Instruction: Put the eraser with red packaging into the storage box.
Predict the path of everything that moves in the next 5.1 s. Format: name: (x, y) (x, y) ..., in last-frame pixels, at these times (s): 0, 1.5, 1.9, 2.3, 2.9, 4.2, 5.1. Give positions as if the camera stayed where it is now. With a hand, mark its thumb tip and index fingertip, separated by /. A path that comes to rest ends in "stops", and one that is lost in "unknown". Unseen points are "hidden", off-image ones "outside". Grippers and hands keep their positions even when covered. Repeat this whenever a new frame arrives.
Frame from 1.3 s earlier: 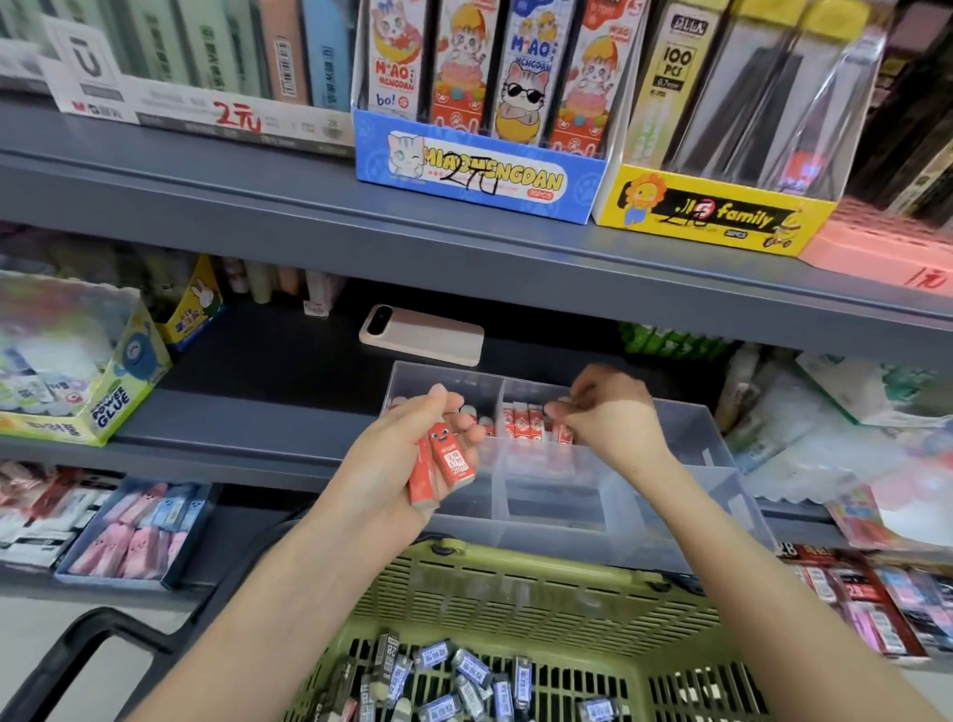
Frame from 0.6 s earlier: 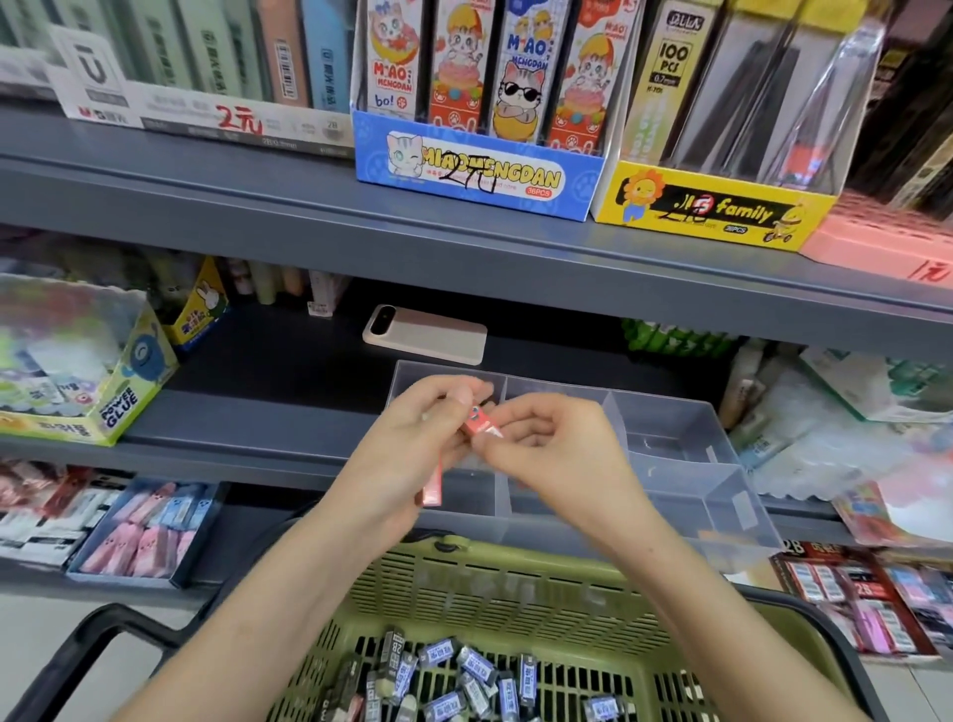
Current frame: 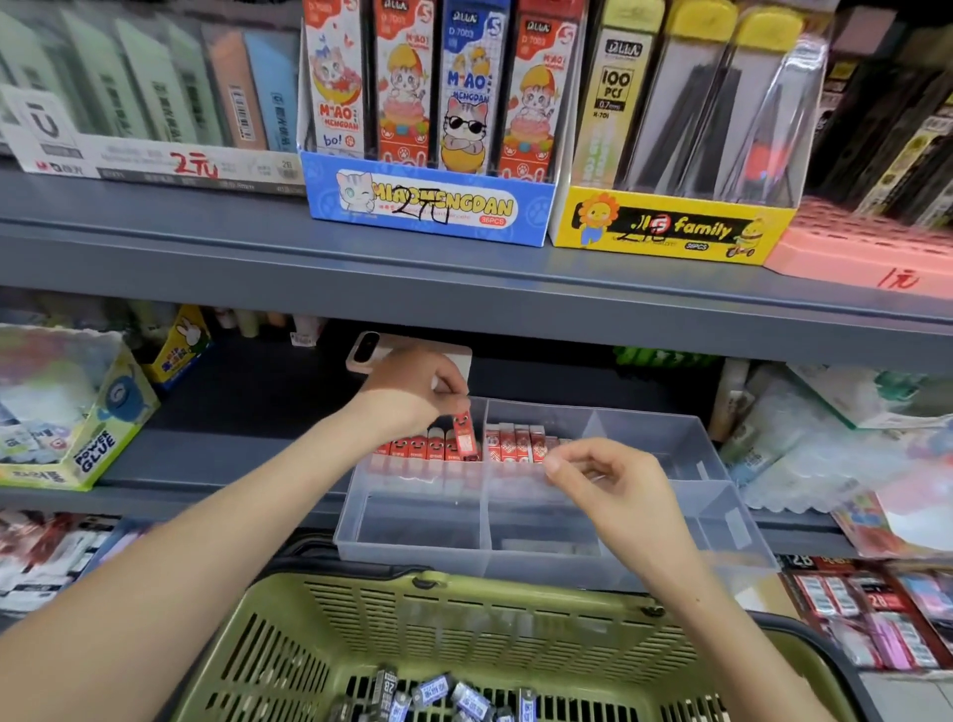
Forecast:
left hand: (471, 400)/(469, 394) (362, 469)/(366, 421) (323, 507)/(329, 454) (259, 659)/(278, 606) (256, 669)/(277, 609) outside outside/(216, 713)
right hand: (541, 458)/(541, 468) (387, 436)/(405, 444) (389, 460)/(386, 477) outside outside outside outside

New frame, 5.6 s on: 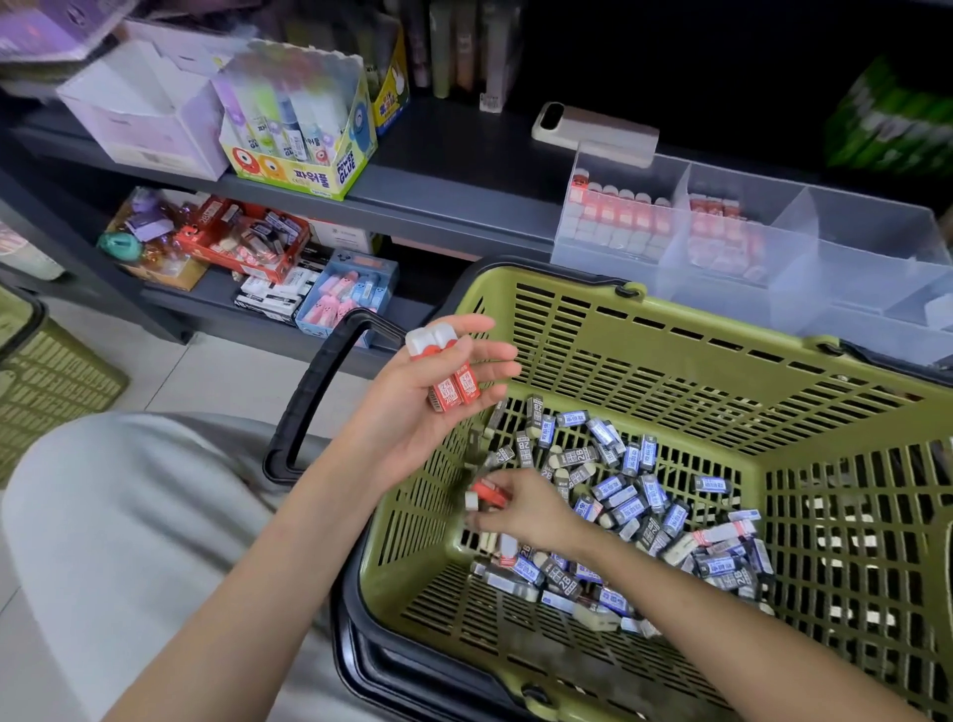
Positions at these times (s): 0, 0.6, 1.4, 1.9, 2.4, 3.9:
bunch of red-wrapped erasers: (444, 369) (560, 425) (595, 321) (618, 212) (567, 168) (602, 211)
red-wrapped eraser: (490, 493) (625, 365) (711, 252) (819, 193) (665, 177) (764, 221)
beige-wrapped eraser with barcode: hidden (614, 417) (647, 287) (664, 176) (591, 120) (638, 198)
left hand: (475, 344)/(493, 328) (593, 364)/(627, 405) (655, 274)/(673, 300) (685, 153)/(670, 180) (597, 91)/(595, 122) (654, 139)/(640, 152)
right hand: (465, 523)/(485, 517) (599, 377)/(597, 382) (709, 253)/(674, 246) (805, 190)/(796, 190) (665, 162)/(701, 146) (773, 169)/(781, 188)

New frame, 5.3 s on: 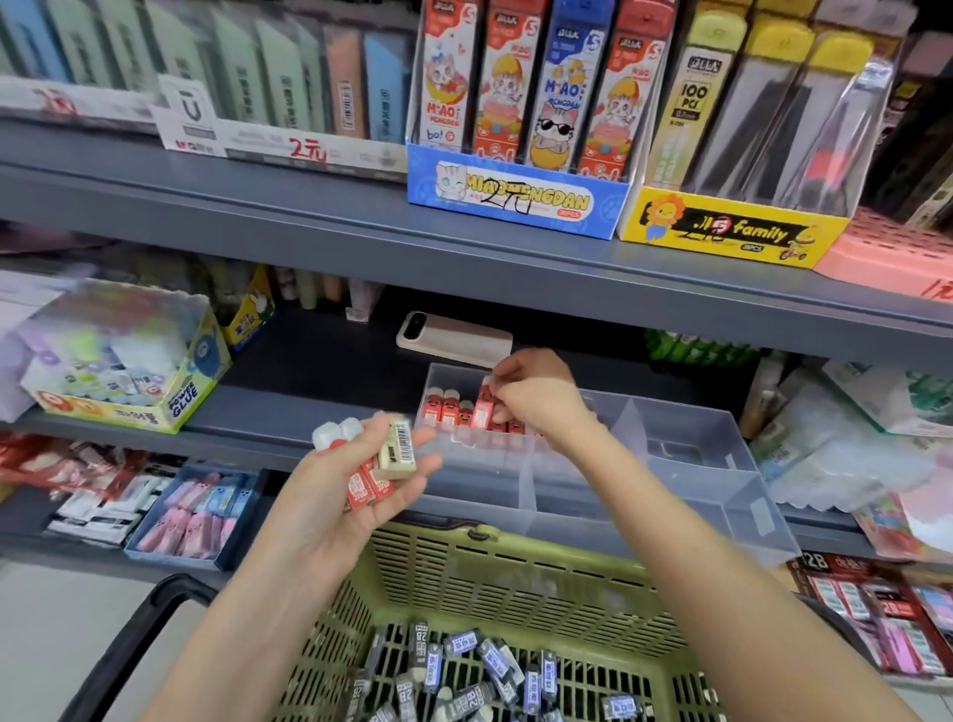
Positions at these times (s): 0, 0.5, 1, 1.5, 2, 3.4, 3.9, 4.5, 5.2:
bunch of red-wrapped erasers: (354, 466) (353, 460) (431, 468) (380, 460) (414, 447) hidden hidden hidden hidden
beige-wrapped eraser with barcode: (396, 448) (402, 445) (483, 510) (423, 459) (452, 484) (544, 482) (647, 451) (653, 465) (653, 465)
left hand: (389, 421)/(409, 421) (396, 423)/(414, 427) (500, 492)/(506, 481) (425, 439)/(436, 436) (468, 462)/(468, 459) (555, 472)/(539, 443) (552, 505)/(549, 487) (449, 546)/(445, 530) (397, 677)/(412, 655)
right hand: (493, 386)/(487, 384) (445, 364)/(448, 378) (474, 420)/(471, 427) (483, 389)/(491, 400) (412, 435)/(416, 438) (551, 480)/(538, 455) (654, 440)/(645, 450) (595, 608)/(588, 609) outside

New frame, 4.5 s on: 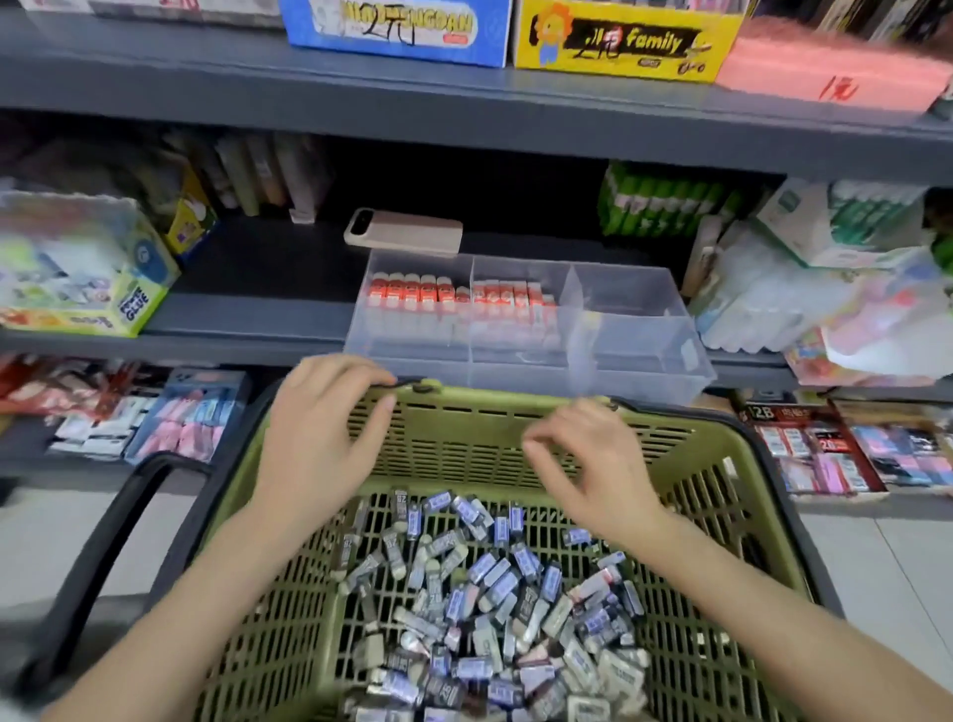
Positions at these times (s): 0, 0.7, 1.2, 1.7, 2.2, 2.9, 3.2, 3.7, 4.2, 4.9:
bunch of red-wrapped erasers: hidden hidden hidden (426, 606) (448, 606) (424, 576) (421, 576) (416, 578) (427, 609) (378, 563)
left hand: (387, 395)/(386, 387) (358, 509)/(370, 492) (466, 554)/(461, 521) (464, 578)/(462, 562) (492, 569)/(486, 554) (463, 527)/(473, 539) (459, 525)/(470, 537) (460, 537)/(465, 549) (488, 568)/(487, 564) (431, 560)/(427, 521)
right hand: (523, 437)/(522, 442) (475, 632)/(475, 597) (449, 623)/(447, 609) (589, 591)/(591, 600) (509, 606)/(500, 601) (528, 713)/(524, 669) (532, 716)/(521, 681) (533, 707)/(529, 695) (449, 610)/(438, 566) (453, 720)/(447, 683)

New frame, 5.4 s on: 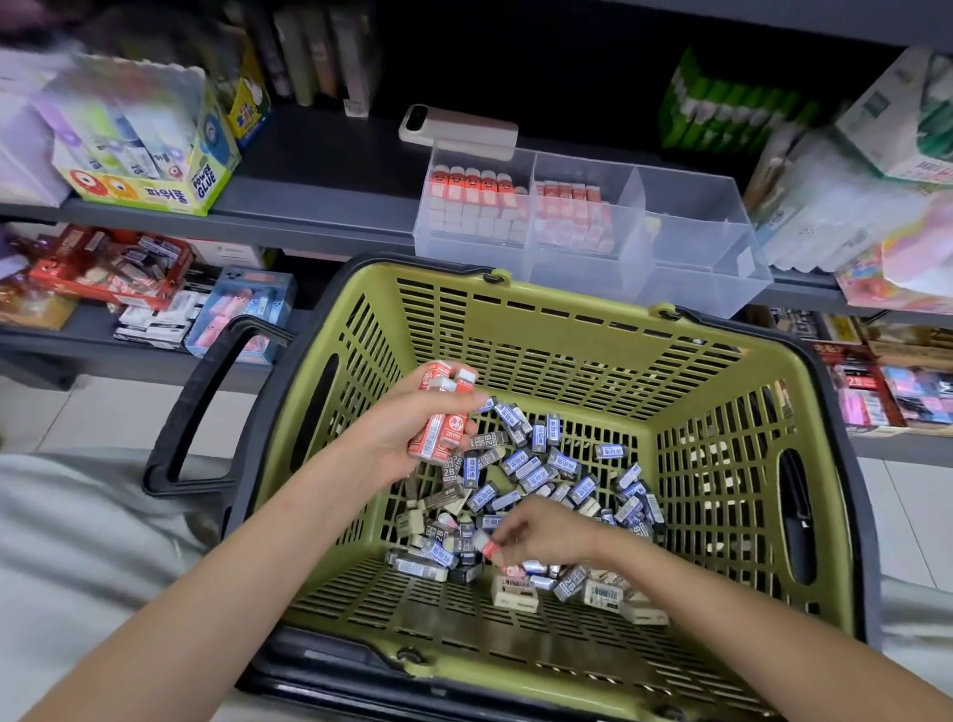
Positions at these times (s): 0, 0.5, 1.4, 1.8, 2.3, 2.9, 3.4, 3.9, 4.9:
bunch of red-wrapped erasers: (442, 412) (450, 282) (498, 205) (515, 205) (575, 184) (578, 156) (558, 153) (509, 168) (441, 185)
red-wrapped eraser: (490, 549) (623, 239) (596, 205) hidden hidden hidden hidden hidden hidden
red-wrapped eraser: hidden (470, 277) (514, 201) (531, 200) (613, 178) (624, 202) (621, 214) hidden hidden
left hand: (493, 408)/(482, 381) (497, 254)/(482, 239) (544, 169)/(531, 160) (559, 157)/(554, 180) (628, 142)/(625, 163) (634, 151)/(612, 158) (612, 137)/(590, 148) (531, 94)/(556, 107) (443, 136)/(455, 149)
right hand: (486, 557)/(486, 553) (617, 232)/(629, 213) (600, 186)/(608, 198) (582, 144)/(566, 168) (635, 143)/(616, 135) (632, 170)/(617, 166) (616, 190)/(613, 184) (517, 159)/(514, 176) (526, 137)/(537, 180)

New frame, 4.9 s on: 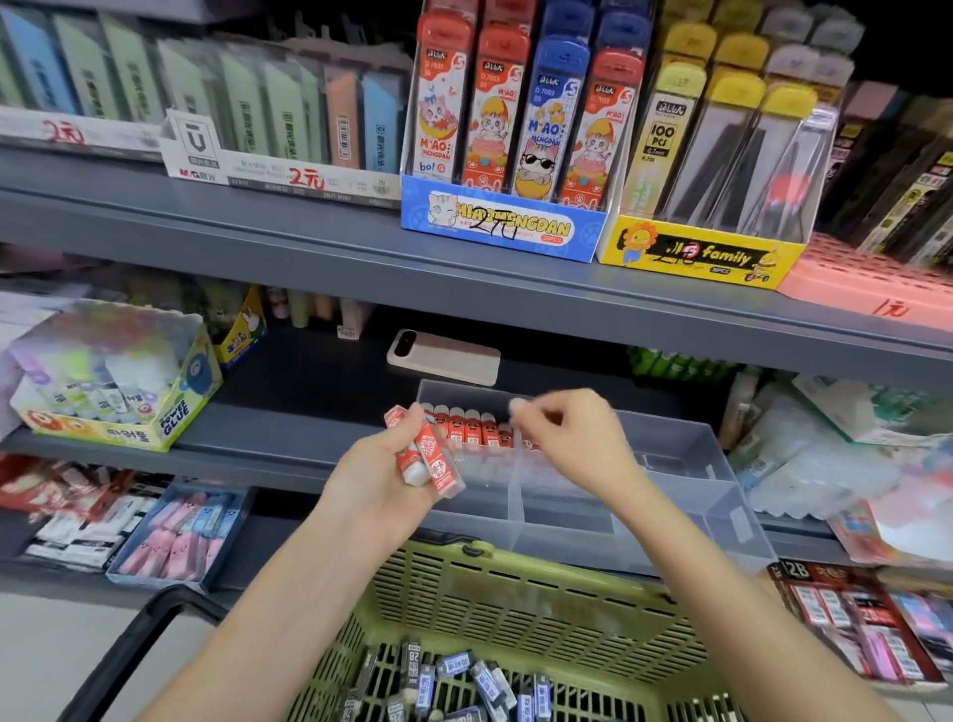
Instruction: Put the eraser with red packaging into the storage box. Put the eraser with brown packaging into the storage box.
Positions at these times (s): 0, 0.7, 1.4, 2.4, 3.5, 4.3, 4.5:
bunch of red-wrapped erasers: (424, 451) (416, 457) (457, 440) (559, 435) hidden hidden hidden
left hand: (430, 406)/(441, 414) (424, 418)/(455, 441) (453, 416)/(468, 416) (463, 495)/(443, 435) (341, 657)/(333, 597) (341, 662)/(332, 605) (342, 664)/(332, 610)
right hand: (511, 401)/(522, 435) (541, 428)/(573, 439) (461, 463)/(463, 471) (561, 421)/(563, 420) outside outside outside

